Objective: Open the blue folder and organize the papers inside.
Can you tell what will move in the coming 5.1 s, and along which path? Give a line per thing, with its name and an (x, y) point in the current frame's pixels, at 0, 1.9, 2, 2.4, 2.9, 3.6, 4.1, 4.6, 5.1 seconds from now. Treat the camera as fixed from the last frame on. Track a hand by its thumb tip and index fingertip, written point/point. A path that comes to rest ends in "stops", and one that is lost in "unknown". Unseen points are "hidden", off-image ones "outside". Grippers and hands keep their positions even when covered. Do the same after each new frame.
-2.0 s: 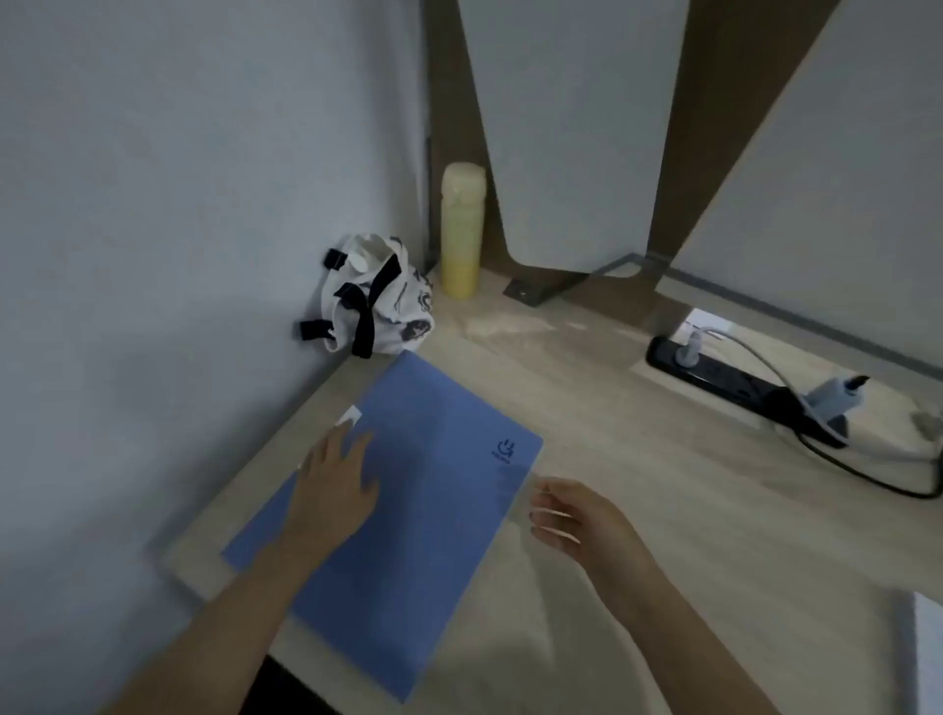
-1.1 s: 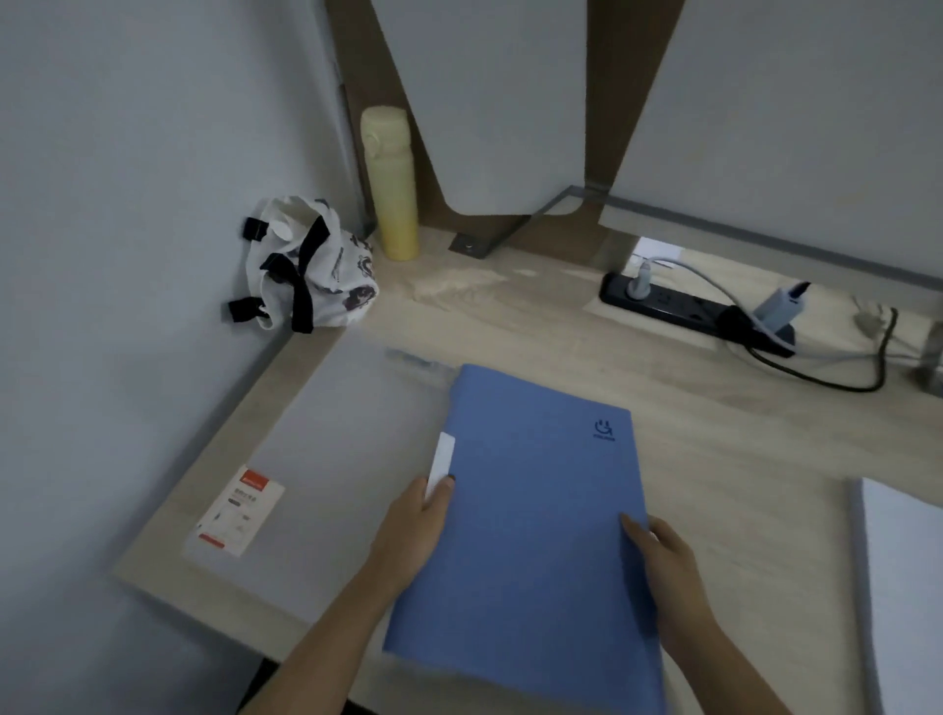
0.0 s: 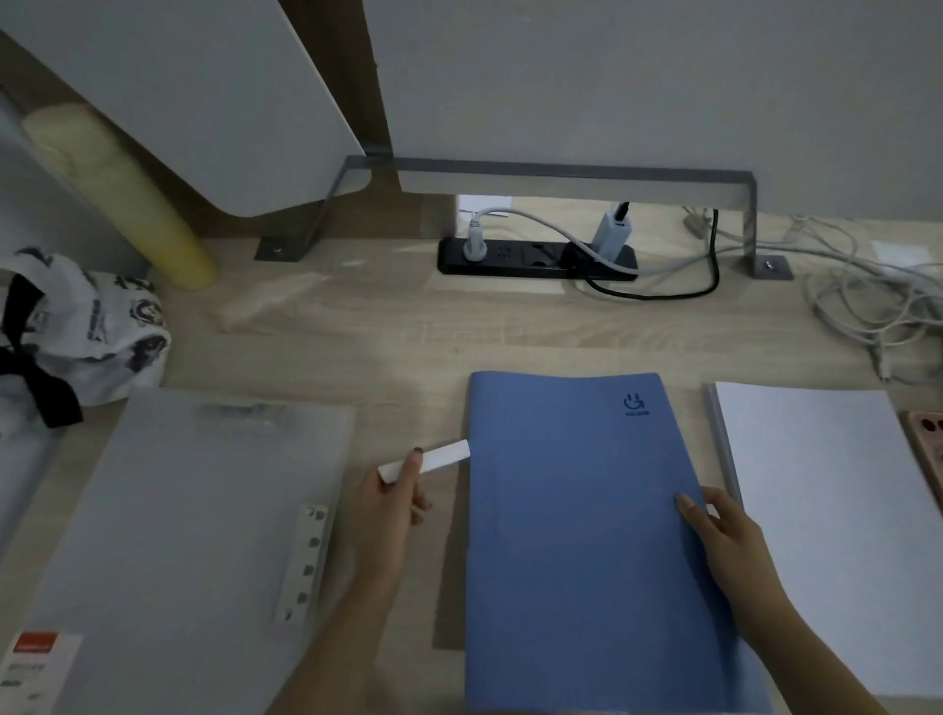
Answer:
blue folder with white swing clip: (586, 538) (495, 526) (486, 530) (497, 519) stops
right hand: (679, 492)/(670, 494) (438, 563)/(494, 491) (439, 589)/(492, 497) (456, 554)/(494, 506) (654, 558)/(673, 508) (674, 559)/(674, 517) (902, 518)/(907, 487) (915, 513)/(912, 479) (856, 536)/(837, 489)

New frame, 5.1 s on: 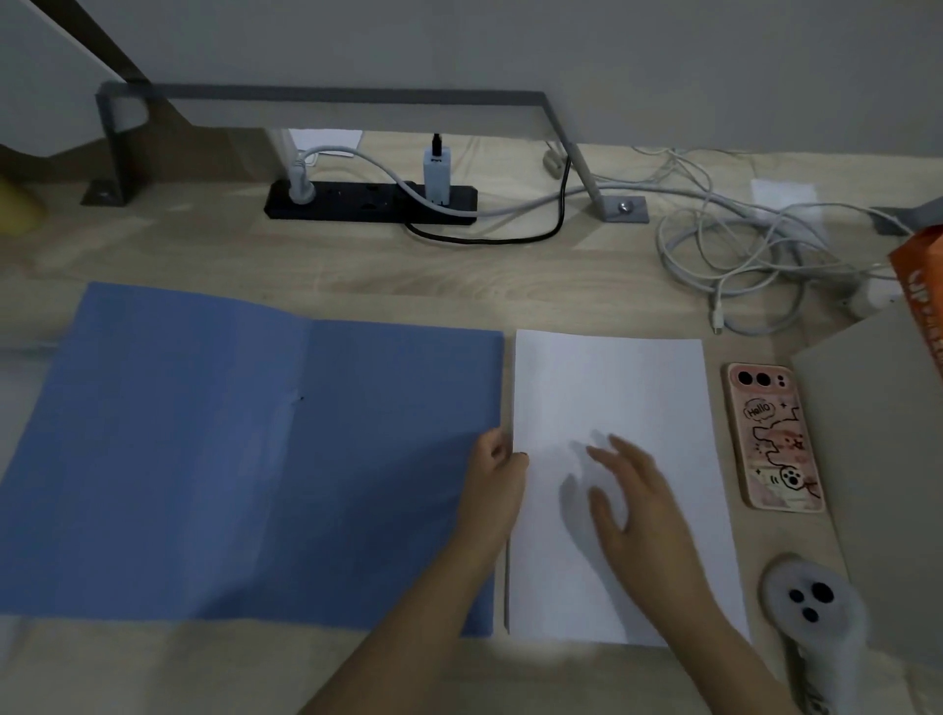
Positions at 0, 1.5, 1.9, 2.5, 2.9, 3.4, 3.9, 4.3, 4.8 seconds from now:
blue folder with white swing clip: (280, 464) (280, 464) (280, 464) (280, 464) (280, 464) (278, 461) (284, 456) (283, 447) (370, 462)
thin bunch of white sheets: hidden (636, 489) (620, 483) (451, 445) (397, 456) (390, 456) (398, 458) (398, 461) (437, 480)
left hand: (523, 454)/(524, 432) (544, 455)/(538, 430) (539, 457)/(530, 436) (352, 432)/(368, 402) (254, 478)/(267, 462) (187, 579)/(194, 621) (167, 604)/(192, 613) (222, 602)/(231, 594) (231, 545)/(249, 533)
right hand: (589, 485)/(587, 438) (562, 474)/(559, 463) (570, 467)/(567, 453) (532, 491)/(528, 466) (446, 503)/(453, 477) (432, 506)/(438, 481) (434, 508)/(452, 479) (432, 513)/(450, 486) (442, 475)/(440, 488)

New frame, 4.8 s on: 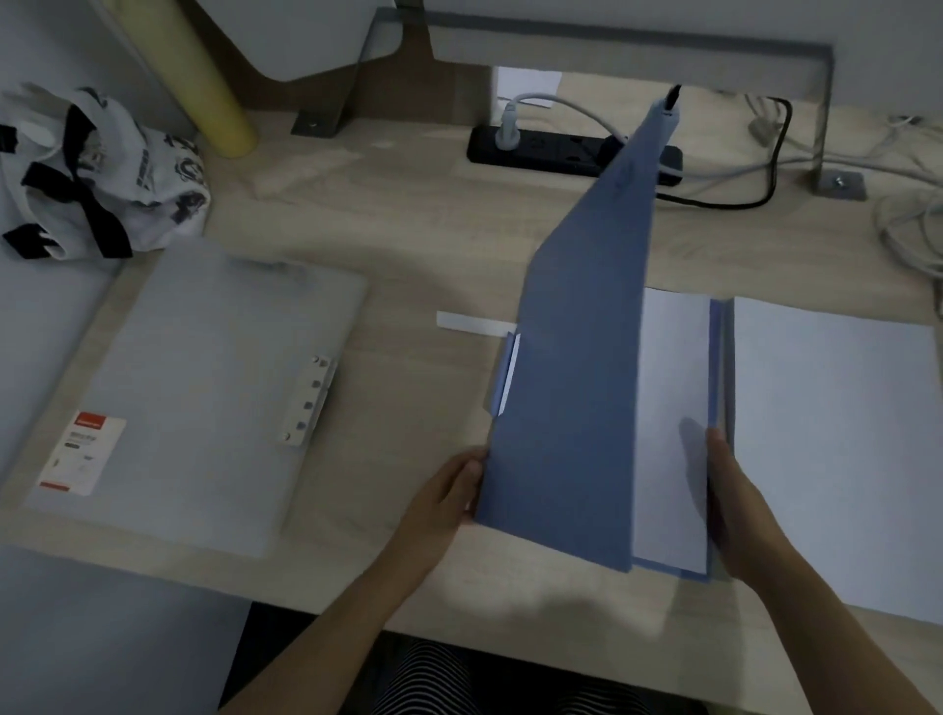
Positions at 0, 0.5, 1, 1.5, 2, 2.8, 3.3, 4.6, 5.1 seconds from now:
blue folder with white swing clip: (589, 405) (623, 414) (563, 417) (549, 413) (552, 419) (551, 422) (552, 422) (475, 371) (457, 376)
left hand: (479, 462)/(502, 454) (520, 449)/(524, 445) (469, 456)/(482, 445) (424, 385)/(452, 392) (465, 381)/(459, 392) (472, 367)/(431, 343) (473, 360)/(451, 359) (411, 341)/(394, 308) (200, 356)/(143, 324)
right hand: (700, 421)/(661, 438) (742, 418)/(665, 429) (640, 460)/(665, 448) (628, 451)/(625, 438) (629, 452)/(624, 446) (629, 456)/(631, 435) (628, 459)/(629, 435) (546, 389)/(552, 367) (391, 393)/(395, 358)

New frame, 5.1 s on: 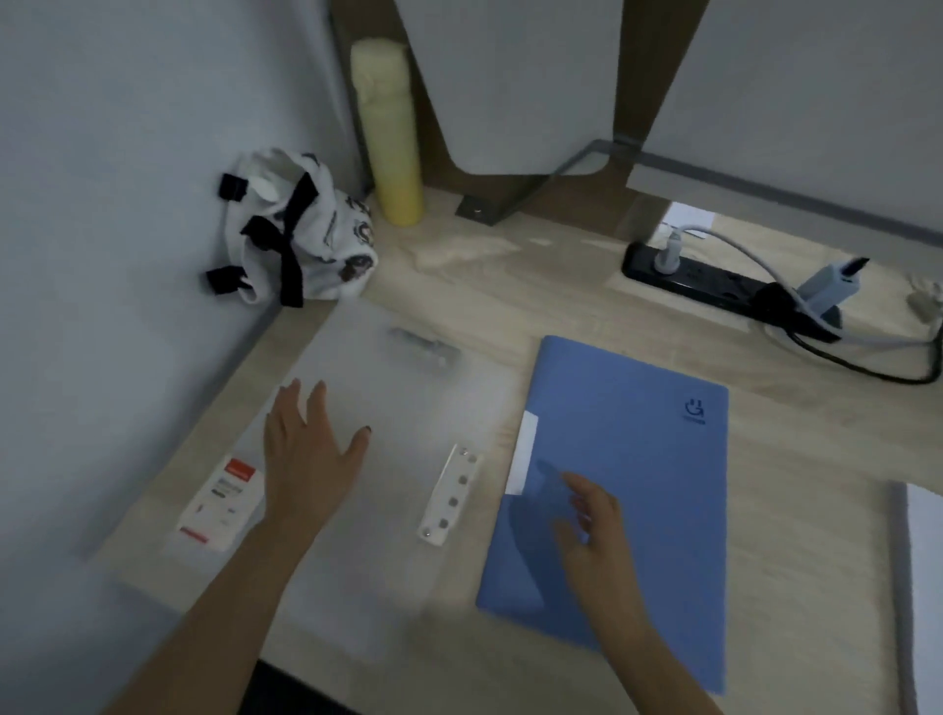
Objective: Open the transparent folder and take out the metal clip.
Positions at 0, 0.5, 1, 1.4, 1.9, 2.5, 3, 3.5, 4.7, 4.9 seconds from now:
transparent folder with metal clips: (354, 464) (353, 470) (481, 456) (726, 551) (748, 596) (865, 649) (656, 580) (627, 546) stops
left hand: (363, 426)/(316, 381) (304, 426)/(257, 410) (373, 407)/(373, 428) (638, 492)/(614, 489) (669, 591)/(627, 506) (738, 544)/(704, 496) (553, 458)/(576, 447) (390, 515)/(412, 504) (428, 394)/(421, 441) (442, 376)/(426, 433)
right hand: (554, 515)/(558, 475) (428, 542)/(429, 515) (592, 494)/(618, 441) (839, 609)/(843, 572) (852, 680)/(870, 648) outside (591, 560)/(586, 499) (584, 557)/(608, 483) (581, 536)/(606, 486) (583, 535)/(606, 485)

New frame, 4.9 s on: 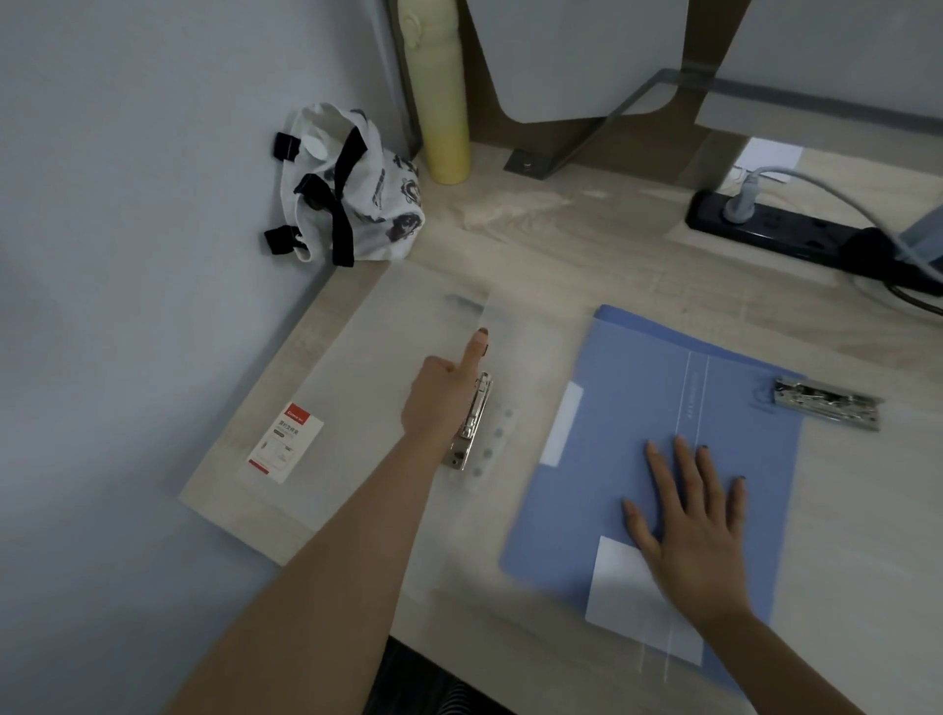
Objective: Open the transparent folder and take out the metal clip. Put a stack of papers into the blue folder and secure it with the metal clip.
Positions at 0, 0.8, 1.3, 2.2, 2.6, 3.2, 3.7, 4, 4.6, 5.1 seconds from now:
left hand: (483, 331)/(468, 389) (715, 417)/(701, 380) (741, 418)/(721, 373) (728, 418)/(721, 371) (932, 508)/(881, 456) outside outside outside outside outside
right hand: (630, 493)/(656, 445) (778, 448)/(790, 420) (803, 412)/(797, 385) outside outside outside outside outside outside outside

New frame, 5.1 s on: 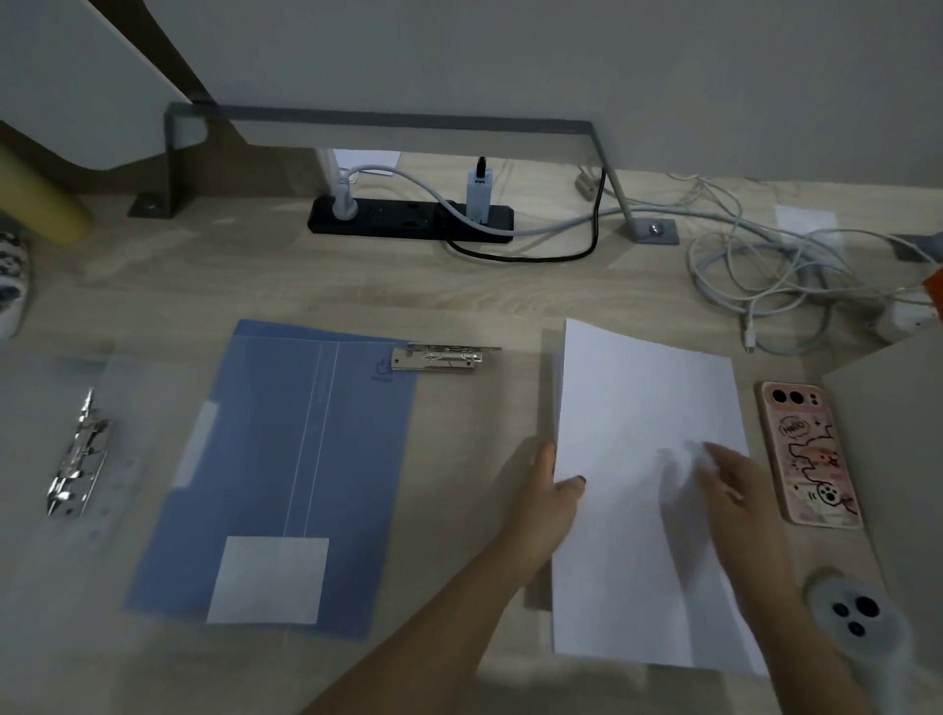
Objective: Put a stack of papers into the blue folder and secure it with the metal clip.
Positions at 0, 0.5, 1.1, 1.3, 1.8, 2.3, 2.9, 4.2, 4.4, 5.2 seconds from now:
thin bunch of white sheets: (656, 494) (474, 499) (424, 511) (426, 511) (425, 500) (424, 499) (426, 499) (424, 490) stops
left hand: (575, 480)/(582, 454) (376, 488)/(360, 453) (325, 481)/(321, 507) (325, 480)/(318, 509) (324, 468)/(320, 486) (323, 468)/(319, 489) (369, 476)/(359, 422) (392, 472)/(369, 422) (393, 472)/(370, 422) (395, 470)/(381, 428)
right hand: (691, 459)/(688, 444) (559, 470)/(556, 467) (506, 482)/(504, 504) (508, 482)/(504, 505) (505, 466)/(499, 477) (503, 465)/(500, 478) (503, 476)/(520, 452) (402, 366)/(405, 349) (403, 367)/(405, 344) (617, 501)/(608, 467)

